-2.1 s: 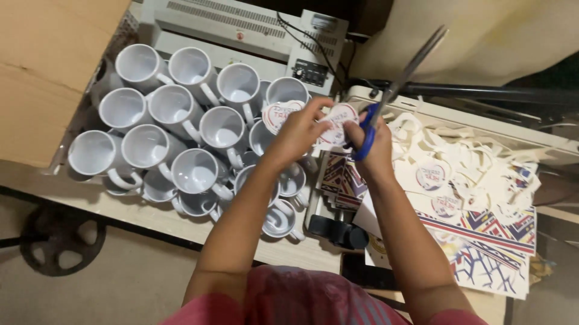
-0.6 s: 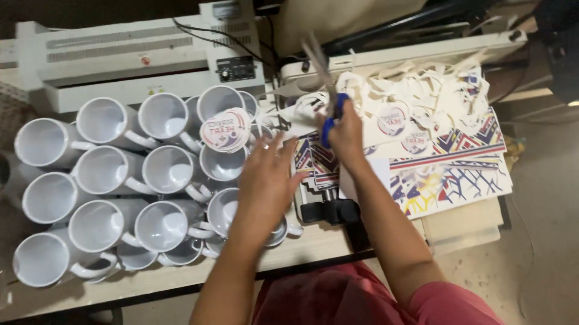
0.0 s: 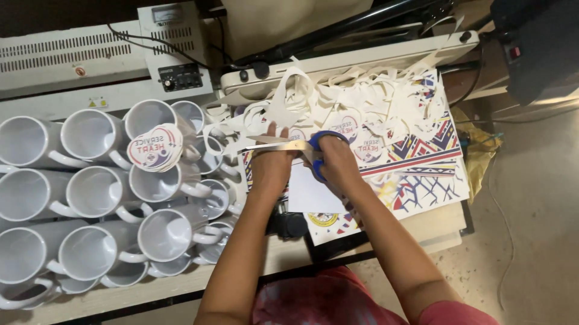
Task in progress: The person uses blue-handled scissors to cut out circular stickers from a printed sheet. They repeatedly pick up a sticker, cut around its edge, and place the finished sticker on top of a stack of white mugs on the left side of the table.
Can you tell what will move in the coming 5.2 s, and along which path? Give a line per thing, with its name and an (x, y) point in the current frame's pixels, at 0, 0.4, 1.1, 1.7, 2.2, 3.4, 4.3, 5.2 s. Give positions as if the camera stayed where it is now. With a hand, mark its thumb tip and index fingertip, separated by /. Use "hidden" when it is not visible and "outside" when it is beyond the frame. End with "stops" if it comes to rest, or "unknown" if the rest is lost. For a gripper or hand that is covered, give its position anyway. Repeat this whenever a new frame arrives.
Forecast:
blue-handled scissors: (303, 146) (316, 142) (378, 111) (297, 159) (293, 174) (301, 159) (323, 149) (337, 165)
Service Heart sticker: hidden hidden (296, 133) (276, 136) (260, 106) (284, 125) (287, 131) (274, 147)
Service Heart sticker: hidden hidden (343, 136) (324, 129) (342, 62) (363, 98) (363, 134) hidden
white paper offcut: (286, 104) (295, 108) (339, 105) (308, 84) hidden hidden hidden hidden
left hand: (294, 150)/(285, 130) (274, 148)/(274, 130) (308, 143)/(290, 125) (265, 142)/(273, 138) (246, 118)/(261, 115) (269, 134)/(280, 140) (270, 126)/(277, 134) (263, 126)/(266, 125)
right hand: (310, 163)/(317, 140) (317, 155)/(328, 145) (352, 133)/(361, 127) (300, 171)/(301, 155) (302, 223)/(281, 199) (297, 203)/(290, 185) (316, 196)/(320, 183) (342, 217)/(350, 194)

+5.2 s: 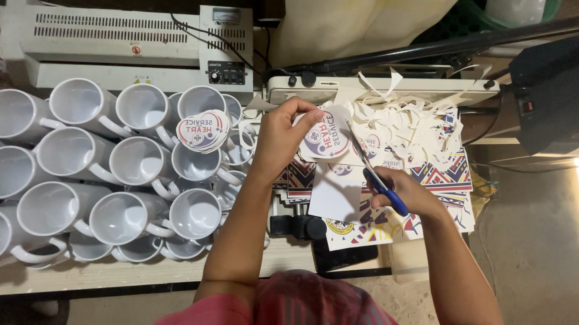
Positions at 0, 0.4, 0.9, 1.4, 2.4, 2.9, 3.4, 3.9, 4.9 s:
blue-handled scissors: (365, 162) (364, 161) (360, 157) (348, 158) (352, 158) (352, 157) (350, 156) (347, 157) (351, 147)
left hand: (321, 114)/(320, 114) (330, 116)/(327, 116) (332, 121)/(325, 108) (328, 134)/(326, 129) (324, 138)/(322, 137) (315, 123)/(315, 120) (317, 118)/(315, 110) (320, 120)/(318, 114) (331, 128)/(332, 124)
right hand: (370, 208)/(373, 191) (376, 207)/(368, 190) (367, 202)/(361, 189) (359, 195)/(343, 188) (360, 198)/(351, 187) (357, 202)/(352, 188) (355, 197)/(351, 184) (358, 198)/(348, 187) (353, 187)/(345, 177)

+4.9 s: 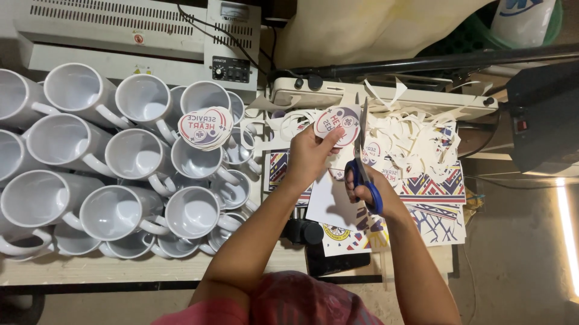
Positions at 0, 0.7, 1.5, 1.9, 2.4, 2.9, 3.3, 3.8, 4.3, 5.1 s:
blue-handled scissors: (358, 152) (359, 154) (357, 156) (359, 156) (382, 136) (293, 93) (205, 83) (260, 85) (371, 130) (387, 110)
Service Heart sticker: (337, 126) (337, 131) (334, 132) (337, 131) (340, 157) (259, 128) (188, 124) (219, 110) (213, 122) (213, 122)
Service Heart sticker: hidden hidden hidden hidden hidden hidden (324, 139) (324, 139) (334, 140) (346, 121)
left hand: (340, 130)/(341, 127) (336, 133)/(336, 130) (330, 130)/(322, 141) (335, 129)/(322, 135) (332, 146)/(344, 139) (250, 112)/(257, 100) (181, 106)/(183, 98) (225, 120)/(223, 105) (331, 154)/(321, 127) (348, 126)/(344, 120)
right hand: (359, 192)/(349, 181) (361, 196)/(353, 184) (357, 197)/(353, 184) (357, 191)/(356, 185) (378, 163)/(363, 149) (270, 123)/(280, 112) (203, 110)/(215, 97) (244, 112)/(264, 98) (352, 137)/(360, 141) (372, 132)/(379, 127)

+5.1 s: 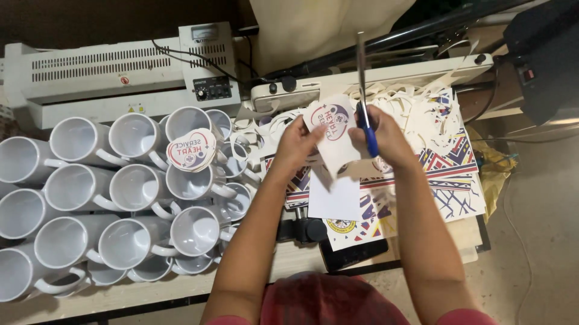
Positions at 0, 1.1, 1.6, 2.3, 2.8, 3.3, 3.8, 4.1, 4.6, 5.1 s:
blue-handled scissors: (364, 104) (336, 146) (336, 149) (327, 167) (325, 161) (324, 159) (330, 155) (331, 158) (337, 151) (337, 153)
Service Heart sticker: (329, 122) (314, 94) (320, 115) (305, 106) (312, 108) (313, 111) (318, 114) (313, 112) (320, 118) (319, 121)
left hand: (325, 128)/(323, 122) (307, 110)/(309, 106) (314, 128)/(315, 129) (303, 122)/(304, 119) (307, 125)/(310, 121) (311, 127)/(313, 124) (312, 130)/(312, 125) (305, 126)/(304, 122) (309, 126)/(311, 121) (307, 124)/(309, 118)
right hand: (352, 128)/(360, 122) (330, 183)/(326, 174) (328, 177)/(327, 176) (331, 204)/(316, 192) (327, 195)/(314, 186) (323, 194)/(312, 185) (324, 190)/(320, 183) (318, 192)/(323, 186) (332, 190)/(329, 181) (335, 192)/(330, 184)

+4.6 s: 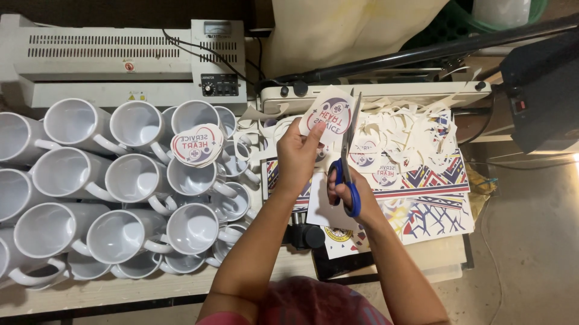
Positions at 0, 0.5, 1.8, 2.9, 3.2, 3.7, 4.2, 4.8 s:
blue-handled scissors: (345, 152) (346, 154) (349, 152) (350, 159) (350, 158) (349, 157) (353, 159) (358, 152)
Service Heart sticker: (329, 117) (329, 120) (331, 125) (322, 133) (323, 133) (323, 135) (324, 141) (332, 122)
left hand: (323, 124)/(323, 119) (321, 122)/(322, 116) (322, 120)/(318, 125) (321, 112)/(319, 114) (325, 109)/(321, 109) (330, 113)/(326, 109) (334, 119)/(330, 116) (333, 130)/(333, 127)
right hand: (339, 189)/(333, 181) (342, 192)/(334, 183) (347, 192)/(336, 181) (342, 197)/(345, 187) (341, 198)/(345, 188) (341, 197)/(345, 188) (350, 201)/(347, 188) (347, 191)/(350, 183)

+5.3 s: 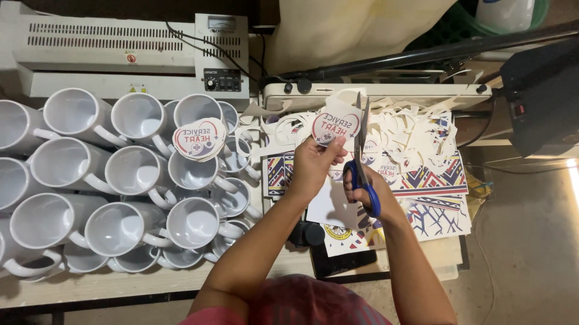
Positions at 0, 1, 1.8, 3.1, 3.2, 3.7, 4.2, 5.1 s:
blue-handled scissors: (358, 152) (352, 155) (351, 158) (345, 154) (345, 154) (350, 152) (298, 88) (212, 101)
Service Heart sticker: (336, 126) (328, 121) (337, 124) (336, 129) (334, 130) (327, 130) (264, 123) (196, 145)
left hand: (341, 141)/(343, 143) (329, 134)/(328, 131) (323, 131)/(324, 135) (323, 136)/(321, 135) (321, 134)/(319, 137) (316, 133)/(318, 133) (258, 134)/(241, 116) (189, 145)/(172, 130)
right hand: (353, 195)/(348, 179) (351, 200)/(346, 184) (356, 204)/(344, 188) (344, 191)/(332, 180) (341, 192)/(335, 180) (339, 181)/(341, 179) (278, 124)/(285, 112) (232, 124)/(227, 107)

